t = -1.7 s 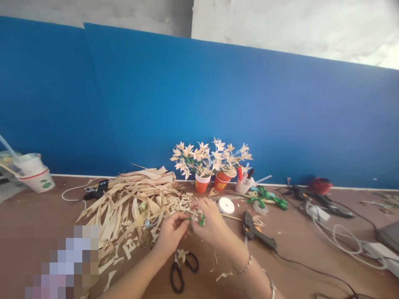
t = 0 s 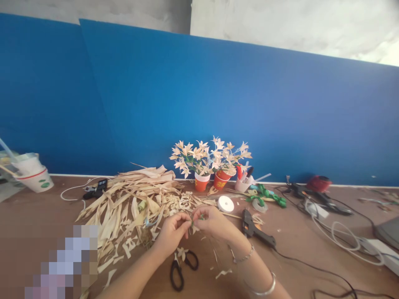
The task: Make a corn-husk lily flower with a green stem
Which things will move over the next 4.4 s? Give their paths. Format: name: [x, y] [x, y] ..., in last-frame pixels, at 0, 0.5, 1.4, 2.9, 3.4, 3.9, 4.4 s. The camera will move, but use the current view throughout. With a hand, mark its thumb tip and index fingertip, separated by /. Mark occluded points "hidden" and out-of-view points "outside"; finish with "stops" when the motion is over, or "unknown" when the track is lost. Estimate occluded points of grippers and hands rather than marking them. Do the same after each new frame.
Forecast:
left hand: [192, 221]/[191, 224] [189, 216]/[187, 220] [194, 225]/[192, 227] [198, 230]/[195, 234] [195, 226]/[193, 225] [195, 225]/[192, 225] [195, 222]/[191, 223]
right hand: [198, 224]/[194, 224] [195, 221]/[190, 217] [199, 229]/[196, 230] [200, 239]/[198, 239] [200, 226]/[198, 228] [200, 222]/[199, 223] [199, 222]/[198, 223]

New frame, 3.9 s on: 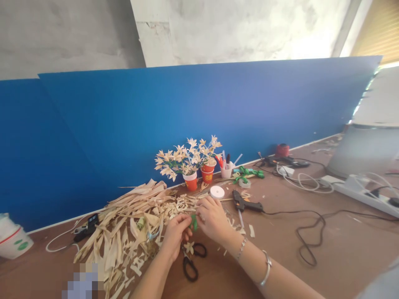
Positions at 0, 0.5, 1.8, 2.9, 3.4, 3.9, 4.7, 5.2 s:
right hand: [198, 216]/[198, 217] [198, 215]/[197, 217] [198, 214]/[198, 216] [197, 218]/[196, 220] [198, 224]/[198, 226] [196, 223]/[197, 225] [199, 226]/[199, 230] [200, 225]/[197, 226]

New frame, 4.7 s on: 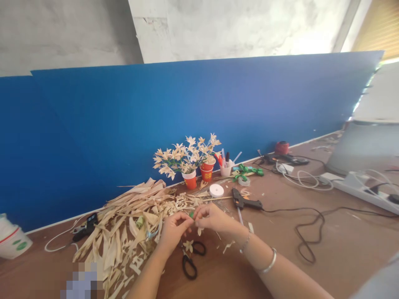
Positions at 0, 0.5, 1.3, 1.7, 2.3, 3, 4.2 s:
right hand: [198, 224]/[198, 229] [199, 223]/[196, 224] [198, 227]/[199, 230] [197, 226]/[196, 229] [197, 216]/[195, 219] [197, 225]/[197, 229] [194, 214]/[192, 217]

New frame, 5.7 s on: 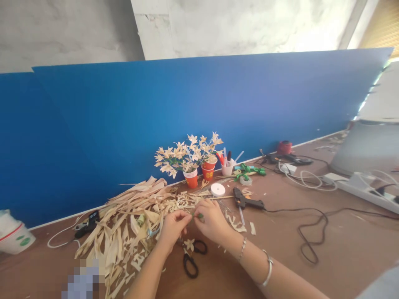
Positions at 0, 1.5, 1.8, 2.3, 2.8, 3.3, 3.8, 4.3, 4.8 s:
left hand: [192, 215]/[190, 221] [192, 217]/[190, 221] [191, 215]/[189, 219] [193, 217]/[191, 223] [190, 215]/[188, 222] [188, 217]/[185, 217] [190, 214]/[191, 220] [195, 220]/[194, 226] [200, 221]/[197, 224]
right hand: [198, 218]/[196, 220] [196, 218]/[195, 221] [194, 219]/[194, 222] [195, 224]/[195, 227] [195, 221]/[193, 220] [195, 223]/[196, 226] [193, 221]/[193, 223] [193, 218]/[185, 214] [195, 212]/[196, 215]

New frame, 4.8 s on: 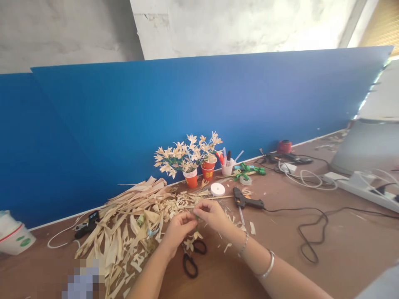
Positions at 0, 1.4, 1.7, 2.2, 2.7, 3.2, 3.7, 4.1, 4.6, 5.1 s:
corn-husk flower stem with green ribbon: [196, 219] [194, 218] [193, 211] [194, 212] [194, 212] [195, 212] [196, 216] [197, 217] [197, 216] [196, 212]
left hand: [200, 221]/[196, 224] [195, 219]/[194, 219] [194, 215]/[192, 216] [192, 215]/[191, 215] [191, 215]/[192, 212] [193, 217]/[194, 215] [194, 219]/[196, 218] [194, 219]/[196, 217] [194, 217]/[194, 216] [191, 214]/[190, 213]
right hand: [194, 212]/[196, 215] [195, 214]/[197, 216] [196, 210]/[197, 211] [198, 213]/[197, 217] [198, 215]/[197, 217] [198, 214]/[196, 216] [195, 211]/[197, 217] [197, 211]/[200, 217] [198, 211]/[200, 217] [249, 201]/[247, 195]

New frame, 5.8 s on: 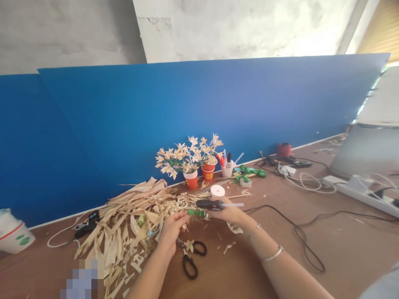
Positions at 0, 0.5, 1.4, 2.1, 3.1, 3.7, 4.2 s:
black hot glue gun: [211, 205] [204, 213] [204, 214] [206, 211] [213, 202] [240, 198] [243, 202]
right hand: [208, 211]/[209, 211] [202, 218]/[206, 219] [204, 218]/[208, 219] [206, 215]/[208, 217] [210, 208]/[212, 208] [249, 204]/[242, 198] [199, 212]/[193, 207]

